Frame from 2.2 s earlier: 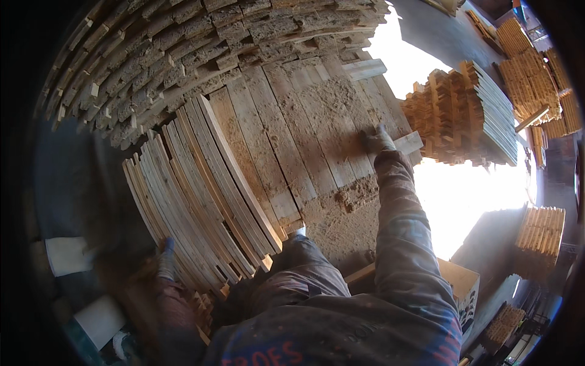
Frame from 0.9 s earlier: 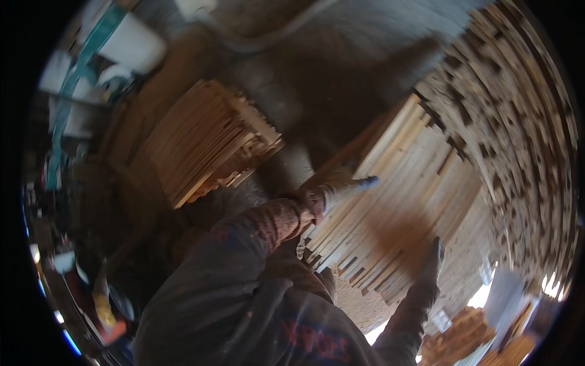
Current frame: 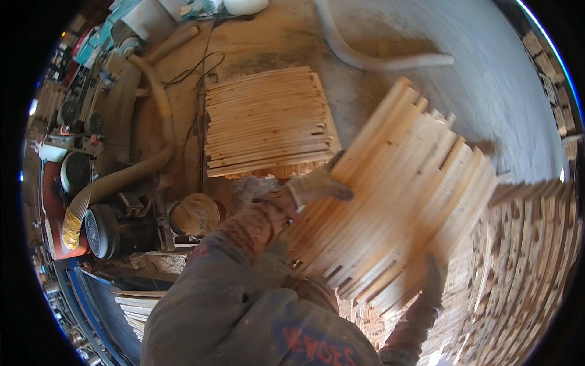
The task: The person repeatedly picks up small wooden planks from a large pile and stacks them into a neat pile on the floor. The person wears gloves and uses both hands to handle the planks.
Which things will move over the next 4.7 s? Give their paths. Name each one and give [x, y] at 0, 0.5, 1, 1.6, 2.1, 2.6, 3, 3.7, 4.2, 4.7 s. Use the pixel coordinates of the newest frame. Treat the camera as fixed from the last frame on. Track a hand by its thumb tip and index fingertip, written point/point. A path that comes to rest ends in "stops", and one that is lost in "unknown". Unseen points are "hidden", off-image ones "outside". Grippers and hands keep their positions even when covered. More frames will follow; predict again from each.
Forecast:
bundle of wooden planks: [393, 197] [245, 111] [259, 122] [255, 126] [257, 115] [272, 118] stops
bundle of pale wooden planks: hidden hidden hidden hidden hidden hidden hidden [412, 216] [413, 233] [416, 235]
thin wooden plank: hidden hidden hidden [339, 109] [299, 113] hidden hidden hidden hidden hidden
small bunch of dusty planks: hidden hidden hidden hidden hidden hidden hidden [403, 348] [422, 348] [423, 350]
left hand: [350, 197]/[338, 157] [211, 128]/[212, 130] [214, 141]/[210, 144] [207, 145]/[204, 147] [214, 139]/[208, 144] [215, 128]/[199, 118] [395, 208]/[399, 197] [416, 213]/[411, 203] [418, 232]/[410, 218] [413, 243]/[401, 231]
right hand: [428, 255]/[433, 245] [286, 113]/[299, 108] [338, 119]/[357, 114] [340, 132]/[351, 124] [297, 124]/[306, 130] [293, 134]/[311, 127] [404, 281]/[406, 279] [410, 357]/[404, 357] [426, 351]/[424, 346] [426, 355]/[427, 347]

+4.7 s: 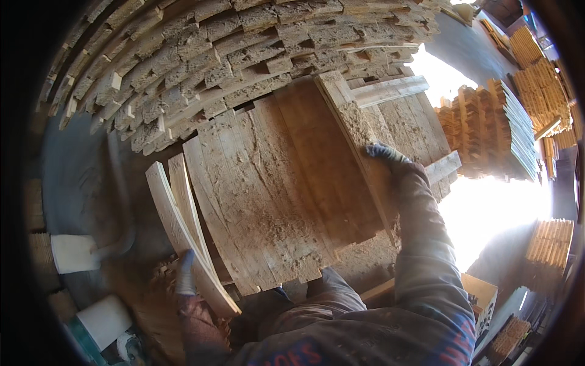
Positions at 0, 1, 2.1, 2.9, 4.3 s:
bundle of pale wooden planks: [190, 236] [204, 226] [173, 243] [197, 240] [206, 238]
small bunch of dusty planks: [361, 151] [393, 149] stops
left hand: [189, 251]/[195, 248] [206, 244]/[208, 236] [208, 256]/[169, 246] [201, 247]/[180, 227] [182, 242]/[163, 231]
right hand: [368, 147]/[361, 136] [343, 172]/[339, 167] [214, 247]/[227, 216] [230, 223]/[229, 202] [284, 179]/[310, 162]

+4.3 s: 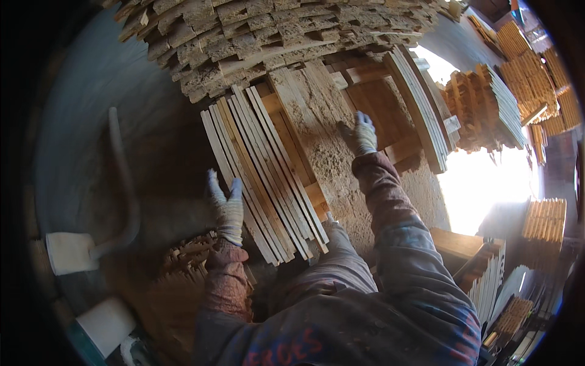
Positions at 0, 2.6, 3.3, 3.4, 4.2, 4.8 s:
bundle of pale wooden planks: [263, 176] [267, 172] [286, 167] [288, 165] [291, 157] [284, 181]
small bunch of dusty planks: [419, 108] [383, 127] [328, 141] [332, 142] hidden hidden
left hand: [235, 181]/[212, 172] [243, 199]/[229, 202] [250, 190]/[237, 188] [250, 189]/[243, 189] [253, 182]/[249, 179] [252, 204]/[228, 187]
right hand: [339, 123]/[359, 112] [381, 136]/[387, 130] [363, 130]/[376, 115] [387, 118]/[406, 105] [353, 143]/[349, 141] [322, 145]/[321, 142]

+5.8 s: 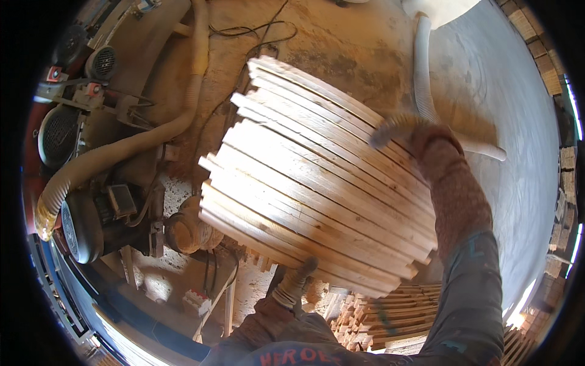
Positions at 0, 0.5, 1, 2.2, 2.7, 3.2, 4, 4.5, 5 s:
bundle of pale wooden planks: [320, 178] [318, 174] [346, 191] stops
pair of wooden slats: hidden hidden hidden outside [394, 358] [395, 349] [304, 268] [310, 265] hidden
narrow wooden slat: hidden hidden hidden outside outside [406, 362] [303, 279] [316, 272] hidden
left hand: [309, 258]/[314, 251] [321, 239]/[317, 253] [364, 303]/[353, 300] outside/[390, 357] outside/[389, 355] outside/[367, 365] [322, 301]/[317, 291] [310, 244]/[317, 253] [325, 247]/[316, 257]
right hand: [365, 139]/[357, 125] [332, 122]/[350, 96] [426, 291]/[439, 279] outside/[417, 362] outside/[402, 358] [387, 359]/[402, 360] [334, 264]/[319, 245] [363, 310]/[382, 291] [360, 357]/[376, 349]

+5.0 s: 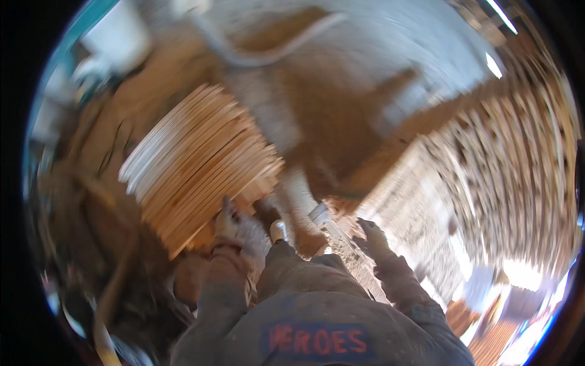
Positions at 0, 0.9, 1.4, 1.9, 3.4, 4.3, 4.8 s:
wooden spacer slats: hidden [432, 297] [427, 327] [392, 354] [432, 258] stops
wooden spacer slats: [458, 250] [458, 250] [460, 254] [452, 268] [429, 262] stops
bundle of mixed-tone wooden planks: hidden [432, 202] hidden hidden [413, 182] [431, 211] [432, 206]
left hand: [224, 197]/[230, 208] [420, 250]/[423, 242] [444, 241]/[460, 232] [442, 257]/[451, 251] [379, 176]/[375, 174] [396, 211]/[390, 209] [384, 217]/[391, 186]
right hand: [353, 238]/[359, 219] [434, 281]/[433, 299] [429, 327]/[426, 324] [396, 354]/[391, 352] [413, 259]/[424, 270] [414, 263]/[422, 272] [415, 262]/[424, 267]

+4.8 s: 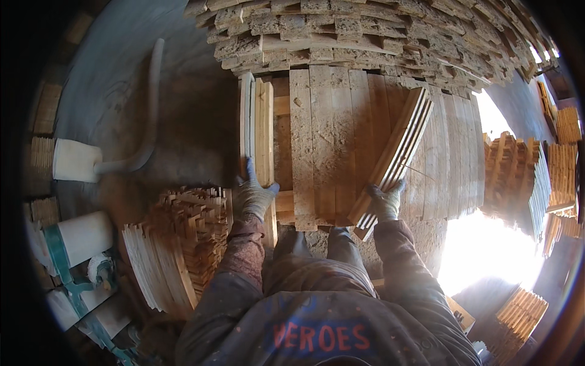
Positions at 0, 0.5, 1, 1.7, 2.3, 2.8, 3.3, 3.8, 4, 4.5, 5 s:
wooden spacer slats: [395, 163] [411, 163] [392, 163] hidden hidden hidden hidden hidden hidden hidden hidden
wooden spacer slats: [402, 163] [421, 166] hidden hidden hidden hidden hidden hidden hidden hidden hidden
bundle of mixed-tone wooden planks: [258, 156] [376, 149] [382, 155] [245, 161] [258, 161] [257, 154] [265, 154] [279, 156] [282, 158] [283, 149] [309, 150]
dusty wooden plank: hidden hidden hidden hidden hidden hidden [327, 128] [347, 131] [347, 131] [335, 149] [341, 155]
left hand: [271, 187]/[243, 159] [356, 189]/[335, 151] [373, 177]/[351, 165] [254, 182]/[246, 174] [254, 173]/[255, 174] [282, 171]/[247, 140] [277, 166]/[242, 139] [268, 167]/[244, 162] [266, 168]/[242, 160] [345, 155]/[343, 131] [342, 167]/[338, 150]
right hand: [370, 184]/[393, 175] [387, 194]/[414, 186] [378, 178]/[388, 170] [277, 187]/[288, 162] [301, 171]/[303, 145] [314, 155]/[314, 125] [326, 158]/[336, 128] [318, 152]/[327, 142] [327, 146]/[342, 130] [333, 162]/[351, 142] [370, 150]/[387, 132]

